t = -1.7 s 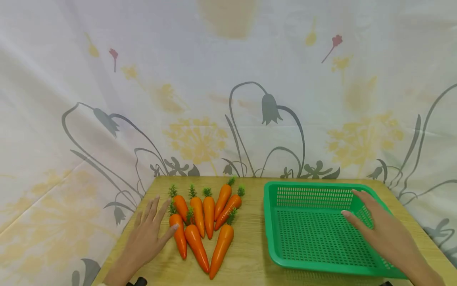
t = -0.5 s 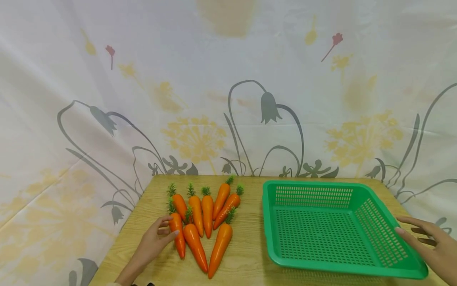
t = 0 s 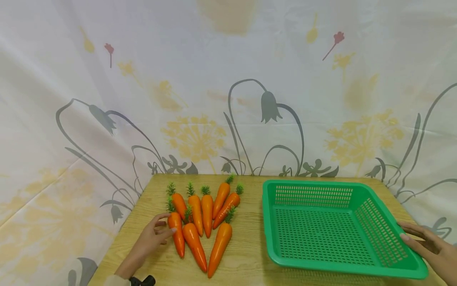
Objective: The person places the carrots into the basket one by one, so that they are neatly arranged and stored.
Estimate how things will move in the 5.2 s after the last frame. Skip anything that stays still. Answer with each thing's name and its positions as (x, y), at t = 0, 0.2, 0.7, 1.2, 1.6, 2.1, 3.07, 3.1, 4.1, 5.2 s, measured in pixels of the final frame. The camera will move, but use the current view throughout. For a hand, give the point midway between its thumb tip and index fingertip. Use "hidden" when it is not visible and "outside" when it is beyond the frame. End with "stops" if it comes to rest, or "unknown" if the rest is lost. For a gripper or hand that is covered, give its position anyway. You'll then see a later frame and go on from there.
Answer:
orange carrot with green top: (177, 231) (177, 231) (177, 231) (177, 232) (175, 234) (170, 228) (195, 218) (196, 218) (233, 210) (289, 211)
left hand: (177, 221) (177, 220) (179, 214) (183, 217) (181, 218) (175, 211) (199, 201) (200, 201) (238, 193) (295, 194)

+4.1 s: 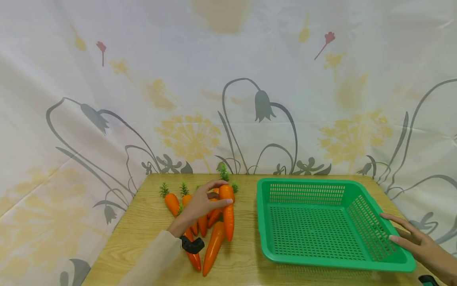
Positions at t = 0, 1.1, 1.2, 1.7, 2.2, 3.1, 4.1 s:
orange carrot with green top: (228, 209) (283, 208) (287, 208) (311, 212) (332, 219) (347, 228) (346, 229)
left hand: (232, 192) (289, 192) (293, 193) (316, 197) (335, 205) (345, 212) (311, 185)

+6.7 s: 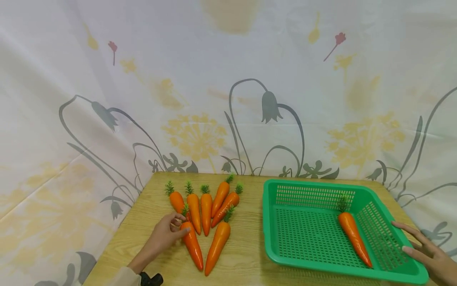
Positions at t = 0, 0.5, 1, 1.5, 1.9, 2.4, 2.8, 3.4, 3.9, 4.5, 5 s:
orange carrot with green top: (191, 242) (193, 243) (190, 245) (188, 245) (190, 240) (193, 234) (197, 229) (209, 221) (221, 214) (235, 211) (253, 209)
left hand: (191, 224) (197, 226) (197, 227) (196, 227) (197, 220) (201, 215) (205, 210) (217, 203) (227, 196) (241, 192) (259, 190)

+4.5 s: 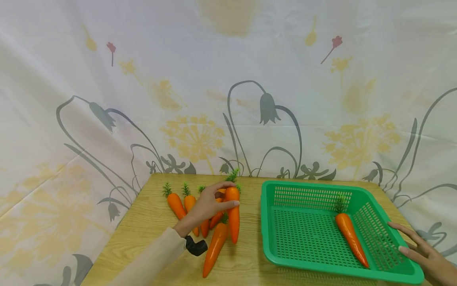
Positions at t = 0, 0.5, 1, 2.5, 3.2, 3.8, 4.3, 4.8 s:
orange carrot with green top: (233, 212) (251, 210) (270, 209) (325, 221) (332, 230) (341, 236) (334, 236) (334, 236)
left hand: (239, 193) (257, 191) (277, 190) (330, 204) (337, 214) (338, 219) (324, 204) (291, 192)

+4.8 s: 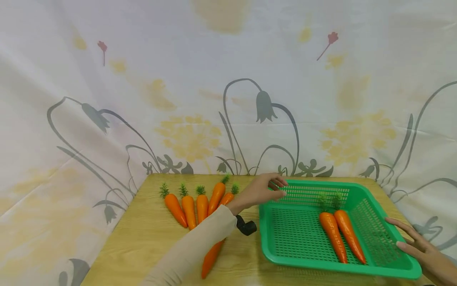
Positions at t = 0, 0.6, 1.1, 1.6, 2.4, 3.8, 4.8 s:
orange carrot with green top: (213, 254) (213, 254) (213, 254) (213, 254) (217, 247) (221, 233) (238, 219)
left hand: (289, 190) (260, 201) (237, 213) (226, 226) (231, 232) (230, 213) (246, 200)

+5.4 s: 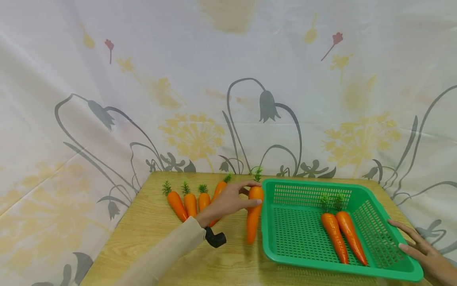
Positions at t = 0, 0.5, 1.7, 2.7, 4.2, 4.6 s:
orange carrot with green top: (254, 211) (268, 208) (304, 212) (317, 220) (323, 234) (321, 234)
left hand: (263, 193) (277, 191) (310, 196) (323, 205) (323, 215) (312, 202)

